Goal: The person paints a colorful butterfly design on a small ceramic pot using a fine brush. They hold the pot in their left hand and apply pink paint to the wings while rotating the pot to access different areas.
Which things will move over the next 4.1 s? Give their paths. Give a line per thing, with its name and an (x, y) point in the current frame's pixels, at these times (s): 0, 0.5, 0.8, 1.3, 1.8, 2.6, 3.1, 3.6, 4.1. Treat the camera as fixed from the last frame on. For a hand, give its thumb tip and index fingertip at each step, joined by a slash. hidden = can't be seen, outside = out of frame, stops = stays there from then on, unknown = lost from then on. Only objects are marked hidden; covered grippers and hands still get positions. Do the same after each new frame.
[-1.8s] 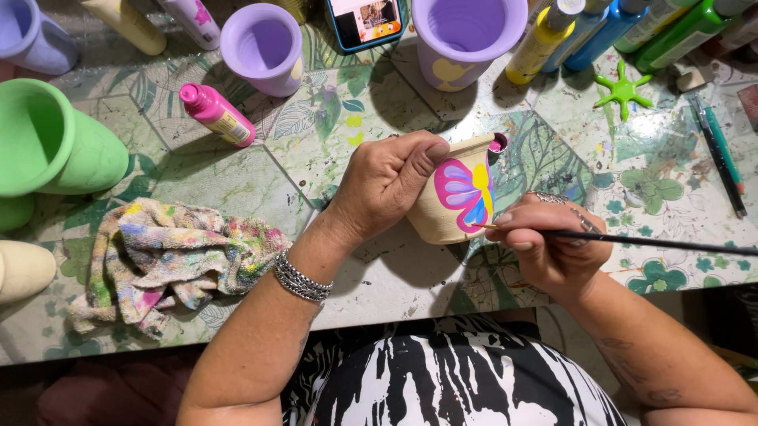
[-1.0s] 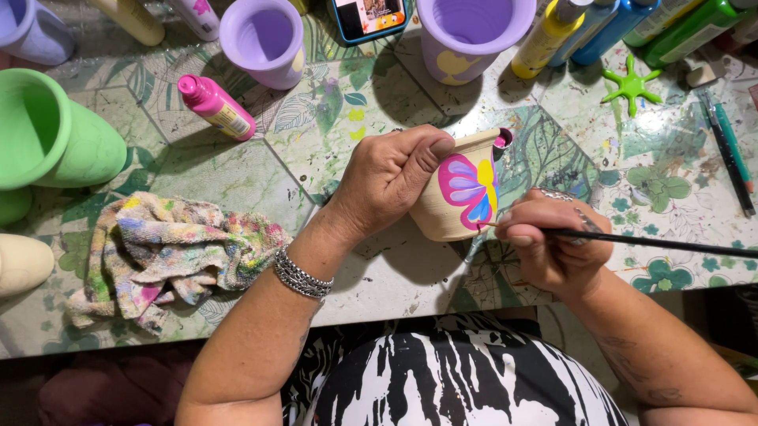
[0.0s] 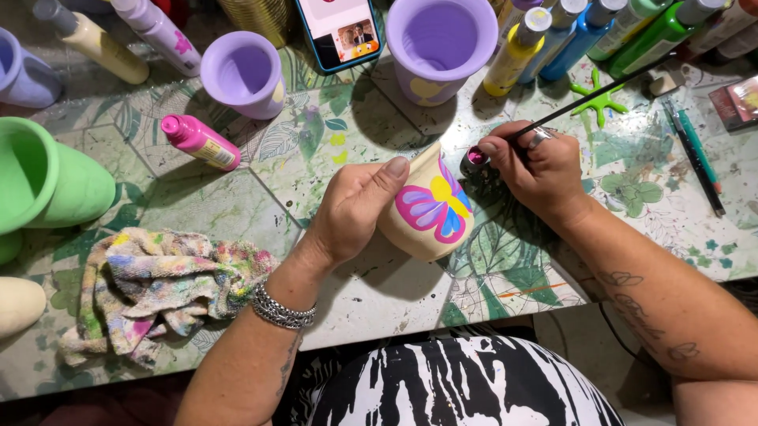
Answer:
cream ceramic pot with butterfly design: (428, 205) (429, 187) stops
long thin black paintbrush with gold ferrule: (577, 104) (621, 200) (617, 211) (611, 211) (609, 217) (605, 221) (603, 224) (600, 227) (598, 231)
right hand: (487, 136)/(489, 142) (516, 208)/(501, 205) (494, 218)/(490, 213) (493, 210)/(489, 209) (496, 216)/(491, 212) (496, 221)/(487, 211) (491, 224)/(485, 215) (493, 226)/(476, 215) (493, 228)/(478, 216)

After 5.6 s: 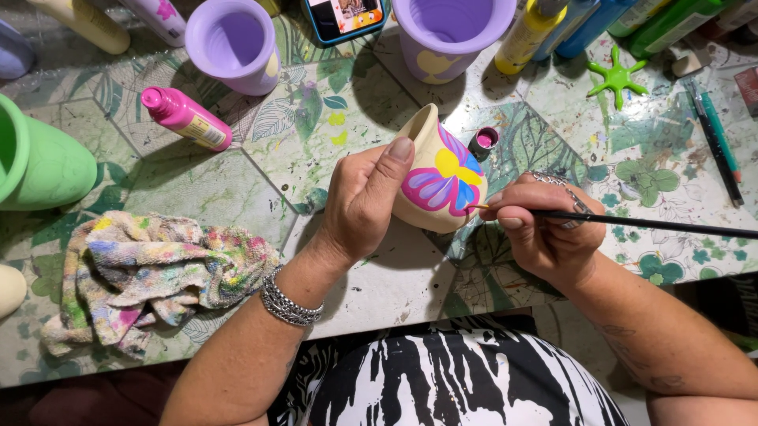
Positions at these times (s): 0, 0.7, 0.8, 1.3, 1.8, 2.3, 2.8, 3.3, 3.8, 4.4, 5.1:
left hand: (400, 141)/(406, 198) (402, 141)/(406, 200) (402, 143)/(404, 199) (404, 141)/(404, 200) (404, 142)/(402, 201) (404, 142)/(404, 200) (403, 143)/(405, 200) (404, 141)/(404, 200) (404, 141)/(404, 200) (404, 143)/(406, 200) (406, 144)/(387, 192)
right hand: (505, 210)/(491, 201) (509, 212)/(499, 200) (513, 210)/(499, 198) (516, 214)/(501, 202) (518, 214)/(503, 202) (517, 219)/(500, 206) (516, 215)/(505, 207) (517, 222)/(504, 211) (510, 223)/(499, 214) (515, 207)/(507, 200) (541, 193)/(532, 187)

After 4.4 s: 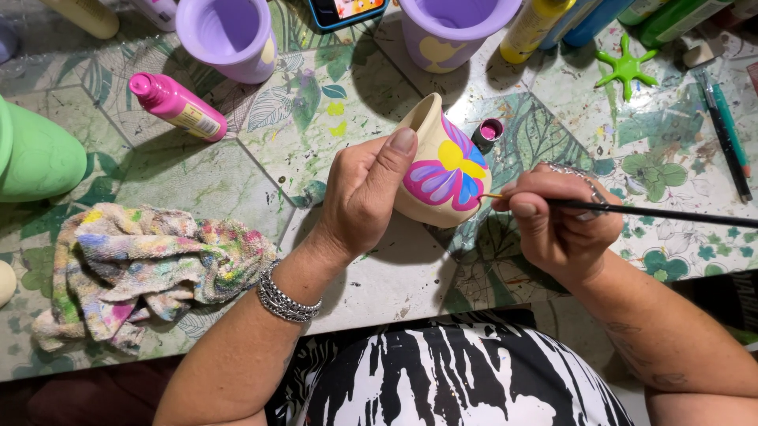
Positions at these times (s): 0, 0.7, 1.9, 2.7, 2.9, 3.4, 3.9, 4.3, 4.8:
cream ceramic pot with butterfly design: (442, 163) (441, 163) (434, 171) (401, 137) (396, 141) (412, 164) (427, 160) (429, 155) (470, 160)
long thin black paintbrush with gold ferrule: (622, 209) (630, 199) (689, 132) (640, 44) (662, 58) hidden hidden hidden hidden
left hand: (405, 132)/(406, 192) (407, 133)/(387, 183) (422, 105)/(412, 164) (371, 89)/(419, 146) (356, 93)/(414, 160) (381, 133)/(416, 166) (406, 142)/(423, 167) (404, 136)/(409, 171) (441, 115)/(464, 127)
right hand: (519, 200)/(511, 193) (547, 186)/(537, 179) (589, 103)/(571, 111) (594, 21)/(590, 34) (626, 34)/(600, 44) outside outside outside (732, 130)/outside

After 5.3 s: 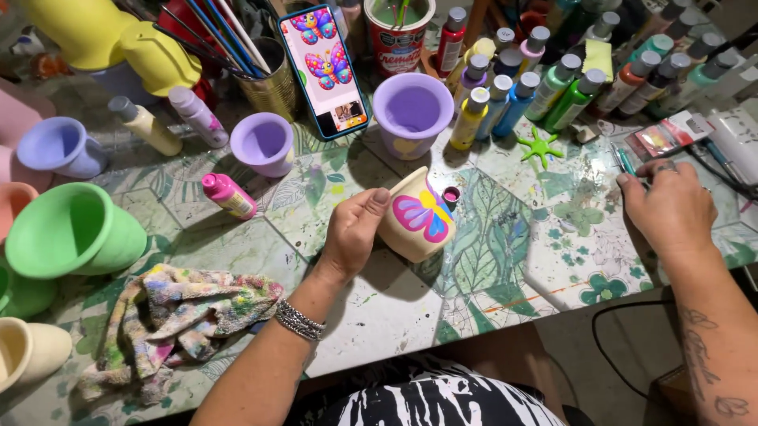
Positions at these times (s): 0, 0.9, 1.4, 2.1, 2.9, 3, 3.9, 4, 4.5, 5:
black fine paintbrush with silver end: (623, 163) (605, 137) (525, 164) (498, 166) (555, 163) (551, 182) (548, 187) (542, 179) (548, 183) (553, 186)
left hand: (385, 191)/(387, 221) (380, 190)/(370, 221) (378, 197)/(388, 231) (376, 200)/(387, 229) (380, 190)/(372, 221) (379, 190)/(373, 220) (383, 199)/(379, 227) (381, 197)/(380, 225) stops
right hand: (624, 175)/(641, 176) (557, 145)/(546, 149) (475, 177)/(474, 183) (457, 177)/(461, 183) (490, 189)/(485, 187) (483, 205)/(478, 201) (490, 202)/(484, 206) (497, 197)/(486, 203) (498, 200)/(489, 202) (502, 198)/(497, 200)

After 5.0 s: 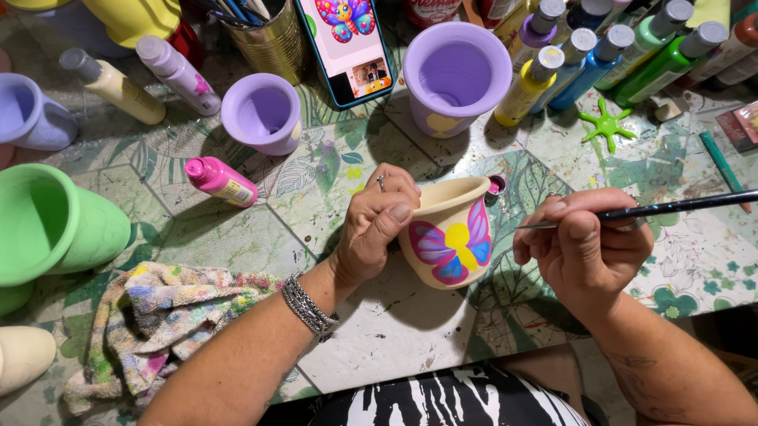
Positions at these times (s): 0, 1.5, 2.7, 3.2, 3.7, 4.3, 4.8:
black fine paintbrush with silver end: (651, 211) (615, 254) (611, 259) (616, 260) (613, 259) (606, 279) (612, 267)
left hand: (406, 206)/(406, 230) (429, 283)/(431, 293) (431, 289)/(421, 298) (432, 291)/(423, 297) (432, 290)/(421, 298) stops
right hand: (576, 221)/(562, 217) (516, 268)/(530, 267) (507, 264)/(515, 266) (511, 274)/(519, 267) (508, 265)/(510, 262) (495, 286)/(498, 272) (498, 271)/(519, 263)

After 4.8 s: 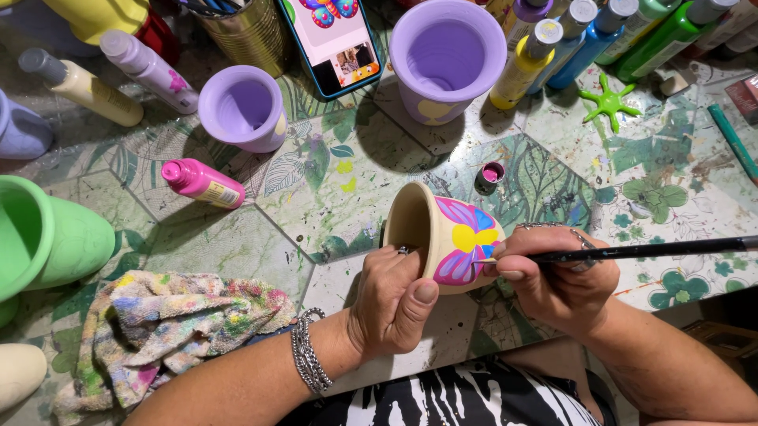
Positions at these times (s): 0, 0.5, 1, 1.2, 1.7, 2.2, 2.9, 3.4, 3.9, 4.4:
cream ceramic pot with butterfly design: (447, 237) (446, 237) (448, 239) (448, 233) (422, 204) (423, 215) stops
black fine paintbrush with silver end: (623, 252) (622, 244) (649, 231) (690, 145) (569, 145) (657, 144) (593, 224) (593, 225) (594, 225) (600, 218)
left hand: (432, 289)/(418, 295) (431, 289)/(417, 296) (435, 290)/(423, 295) (425, 278)/(413, 285) (388, 234)/(403, 239) (401, 257)/(412, 267) (411, 271)/(419, 273) stops
right hand: (502, 261)/(523, 251) (516, 249)/(524, 248) (579, 231)/(573, 227) (630, 137)/(597, 151) (507, 158)/(508, 164) (546, 147)/(539, 158) (481, 237)/(478, 231) (481, 235)/(477, 227) (477, 239)/(475, 230) (499, 231)/(494, 224)

